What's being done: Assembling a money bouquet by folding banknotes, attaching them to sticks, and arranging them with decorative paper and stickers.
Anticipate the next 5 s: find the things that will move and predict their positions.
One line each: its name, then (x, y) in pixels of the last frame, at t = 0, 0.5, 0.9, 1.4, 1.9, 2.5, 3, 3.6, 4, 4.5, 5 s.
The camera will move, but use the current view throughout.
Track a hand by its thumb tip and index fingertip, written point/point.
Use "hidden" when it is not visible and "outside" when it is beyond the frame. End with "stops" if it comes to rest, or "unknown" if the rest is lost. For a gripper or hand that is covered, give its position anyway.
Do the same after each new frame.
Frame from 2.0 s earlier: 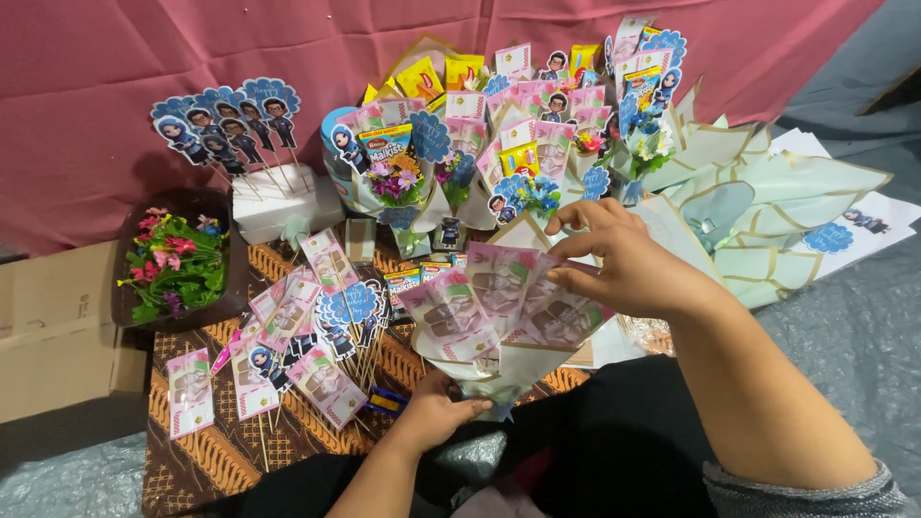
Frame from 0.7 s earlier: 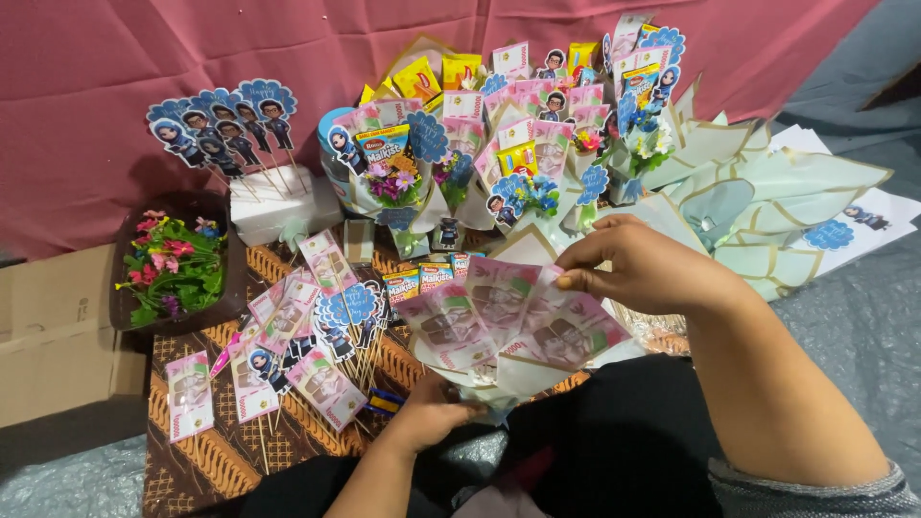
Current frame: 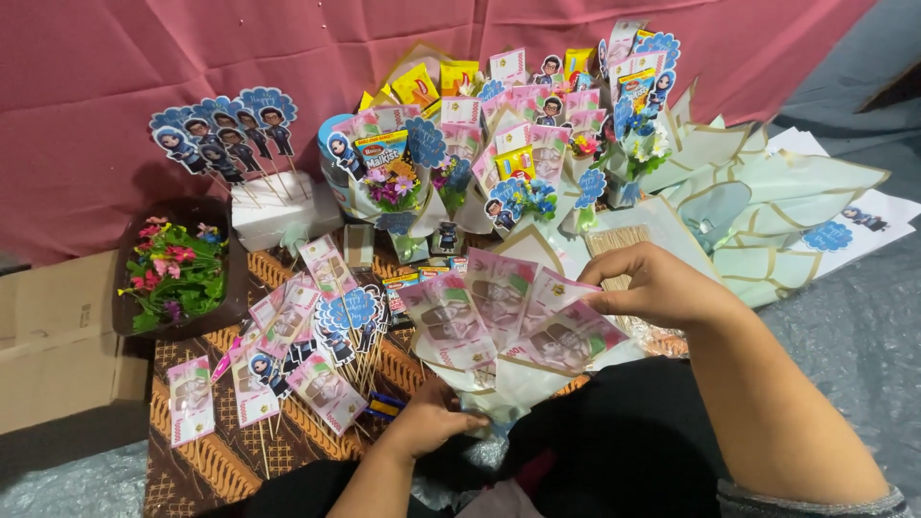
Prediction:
banknote bouquet in pale paper wrap: (509, 328) (518, 328) (516, 328) (514, 328) (508, 325) (476, 316) (436, 301) (422, 328) (420, 328) (430, 322) (458, 308)
left hand: (479, 426)/(482, 395) (482, 426)/(480, 399) (484, 425)/(481, 403) (483, 425)/(484, 401) (485, 420)/(475, 394) (483, 407)/(474, 381) (470, 387)/(462, 366) (359, 354)/(349, 342) (361, 356)/(327, 323) (407, 364)/(397, 348) (449, 404)/(445, 354)
right hand: (593, 306)/(583, 301) (577, 310)/(577, 302) (575, 307)/(579, 297) (574, 305)/(584, 298) (566, 291)/(557, 277) (516, 268)/(512, 229) (484, 388)/(481, 358) (492, 406)/(482, 379) (492, 405)/(483, 376) (486, 405)/(478, 378) (490, 397)/(484, 371)

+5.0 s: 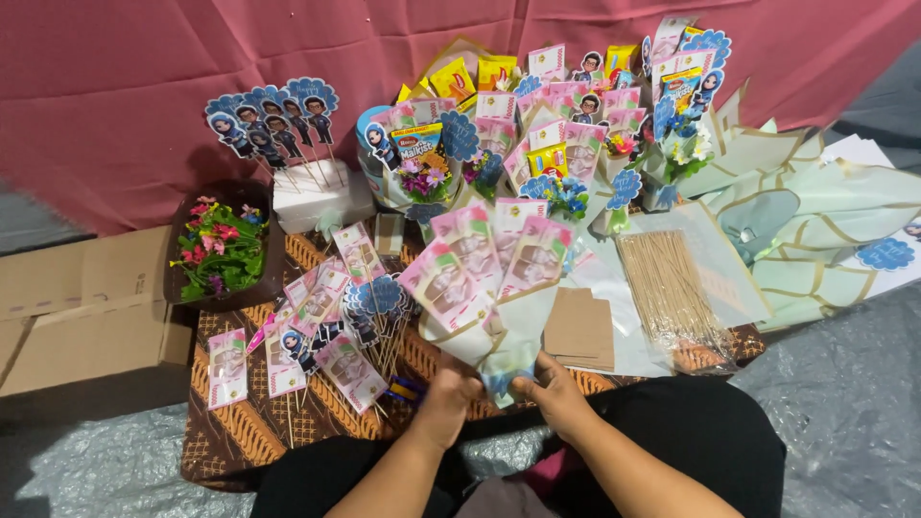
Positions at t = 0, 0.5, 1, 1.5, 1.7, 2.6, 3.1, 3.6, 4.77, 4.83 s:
banknote bouquet in pale paper wrap: (489, 295) (497, 327) (438, 291) (185, 319) (131, 346) (197, 283) (231, 262) (217, 266) stops
blue Happy Teacher's Day topper: (377, 296) (377, 296) (377, 296) (377, 296) (377, 296) (377, 296) (385, 294) (379, 283) (412, 267) (411, 269)
left hand: (474, 387)/(473, 339) (496, 373)/(456, 362) (463, 375)/(438, 350) (308, 331)/(267, 324) (266, 341)/(221, 339) (304, 317)/(273, 299) (323, 328)/(299, 305) (317, 326)/(294, 302) stops
right hand: (515, 385)/(510, 360) (522, 358)/(540, 325) (585, 341)/(595, 333) (585, 301)/(583, 299) (550, 326)/(549, 323) (422, 342)/(420, 342) (387, 316)/(400, 316) (383, 310)/(391, 309) (418, 274)/(430, 247) (419, 272)/(426, 261)

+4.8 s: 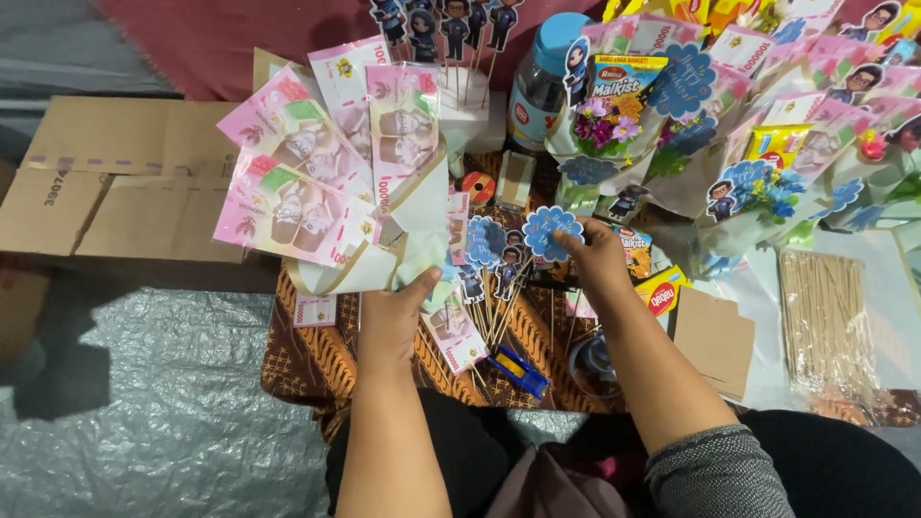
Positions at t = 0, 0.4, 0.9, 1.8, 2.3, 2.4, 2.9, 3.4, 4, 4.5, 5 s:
banknote bouquet in pale paper wrap: (345, 176) (405, 195) (530, 298) (563, 277) (551, 275) (552, 274) (551, 250) (542, 247) (536, 245) (524, 247) (521, 238)
blue Happy Teacher's Day topper: (551, 232) (599, 286) (847, 480) (649, 413) (644, 402) (644, 399) (628, 343) (609, 258) (593, 261) (581, 276) (588, 276)
left hand: (436, 278)/(417, 243) (459, 301)/(434, 260) (491, 329)/(494, 280) (523, 327)/(524, 281) (532, 317)/(532, 275) (533, 315)/(533, 274) (532, 316)/(531, 270) (532, 344)/(523, 300) (535, 342)/(528, 294) (539, 341)/(526, 282) (537, 340)/(531, 301)
right hand: (554, 236)/(561, 224) (605, 290)/(613, 278) (855, 467)/(852, 449) (657, 358)/(656, 374) (645, 353)/(655, 366) (650, 346)/(656, 364) (645, 304)/(650, 299) (619, 217)/(625, 201) (593, 229)/(598, 205) (593, 237)/(581, 225) (591, 238)/(582, 222)

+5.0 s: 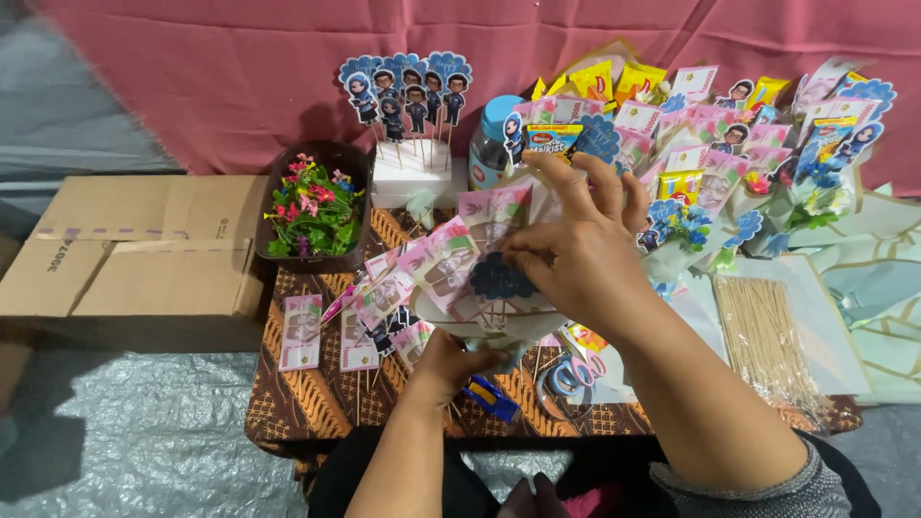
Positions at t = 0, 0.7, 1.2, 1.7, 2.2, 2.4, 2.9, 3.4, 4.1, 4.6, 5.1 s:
banknote bouquet in pale paper wrap: (482, 273) (478, 246) (227, 257) (256, 246) (308, 231) (307, 231) (317, 227) (318, 227) stops
blue Happy Teacher's Day topper: (504, 278) (478, 244) (232, 259) (261, 253) (315, 234) (313, 235) (320, 229) (321, 228) (324, 231) stops
left hand: (500, 360)/(495, 327) (491, 340)/(478, 319) (346, 292)/(329, 291) (362, 289)/(355, 293) (400, 294)/(385, 290) (398, 294)/(385, 291) (405, 295)/(393, 288) stops
right hand: (516, 258)/(508, 246) (502, 288)/(503, 261) (528, 309)/(523, 307) (503, 300)/(507, 301) (468, 349)/(475, 346) (472, 344)/(478, 345) (494, 327)/(496, 322) (501, 327)/(507, 313) (465, 361)/(473, 358) (460, 360)/(469, 359) (459, 358)/(463, 357)

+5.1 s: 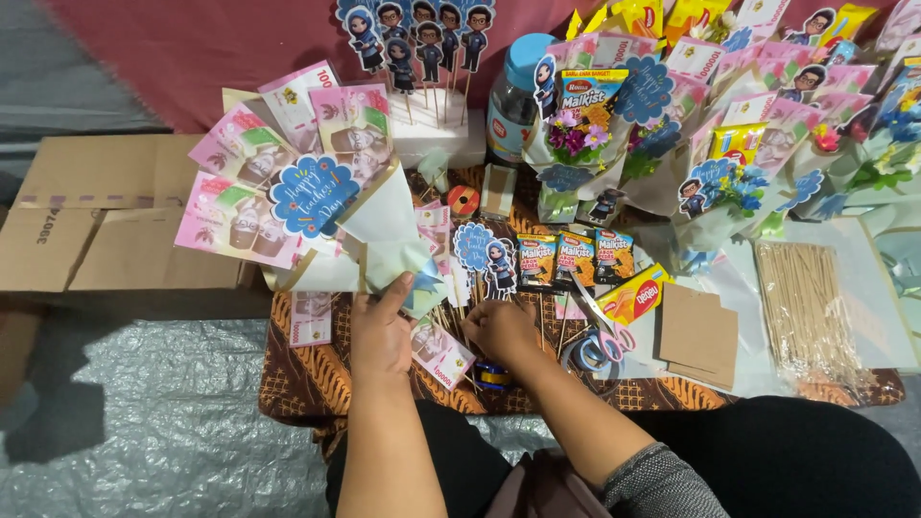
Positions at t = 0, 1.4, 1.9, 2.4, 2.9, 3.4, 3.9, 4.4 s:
banknote bouquet in pale paper wrap: (309, 194) (305, 195) (308, 195) (308, 193) (391, 198) (370, 197) stops
blue Happy Teacher's Day topper: (314, 194) (308, 195) (312, 198) (311, 194) (390, 172) (362, 175) stops
cartoon teacher cutout on stick: (499, 266) (499, 266) (499, 266) (499, 266) (499, 266) (499, 266) (499, 266) (526, 250)
left hand: (408, 273)/(393, 259) (405, 275)/(390, 259) (405, 275)/(391, 260) (408, 278)/(394, 262) (431, 294)/(425, 276) (418, 275)/(407, 265) stops
right hand: (467, 327)/(471, 326) (477, 315)/(477, 316) (462, 316)/(469, 317) (493, 315)/(495, 321) (482, 343)/(476, 329) (534, 291)/(532, 288) (516, 317)/(518, 317) (508, 310)/(508, 311)

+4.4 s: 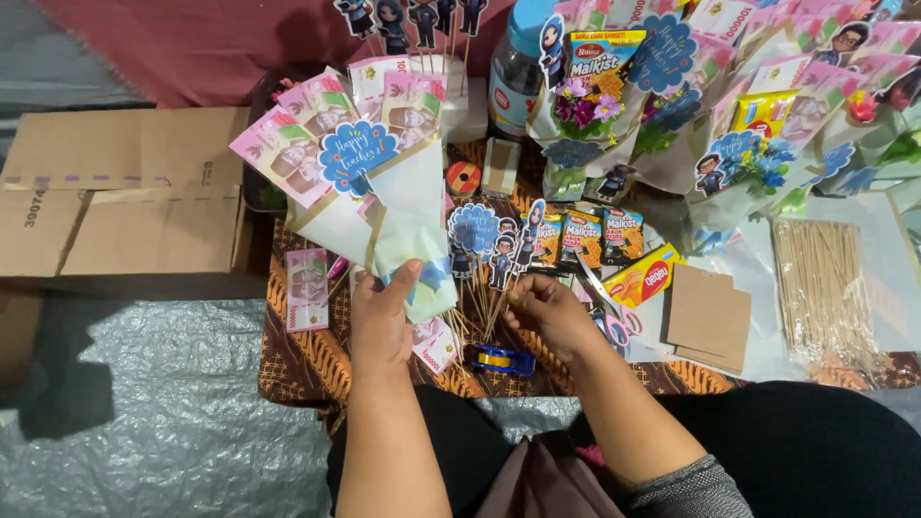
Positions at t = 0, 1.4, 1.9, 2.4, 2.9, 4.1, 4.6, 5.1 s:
banknote bouquet in pale paper wrap: (367, 180) (391, 177) (394, 179) (397, 174) (392, 177) (613, 269) (684, 333) (638, 339)
blue Happy Teacher's Day topper: (357, 155) (389, 150) (391, 152) (393, 148) (385, 148) (604, 270) (667, 343) hidden
cartoon teacher cutout on stick: (530, 233) (505, 255) (507, 251) (507, 246) (547, 232) hidden hidden outside
left hand: (417, 262)/(407, 252) (434, 268)/(422, 255) (436, 265)/(424, 253) (438, 268)/(424, 251) (431, 269)/(423, 253) (578, 379)/(569, 335) (601, 406)/(584, 331) (592, 373)/(596, 323)
right hand: (511, 294)/(510, 296) (495, 307)/(506, 306) (500, 289)/(511, 286) (498, 282)/(516, 281) (529, 273)/(532, 264) (674, 305)/(667, 297) (739, 290)/(735, 283) outside

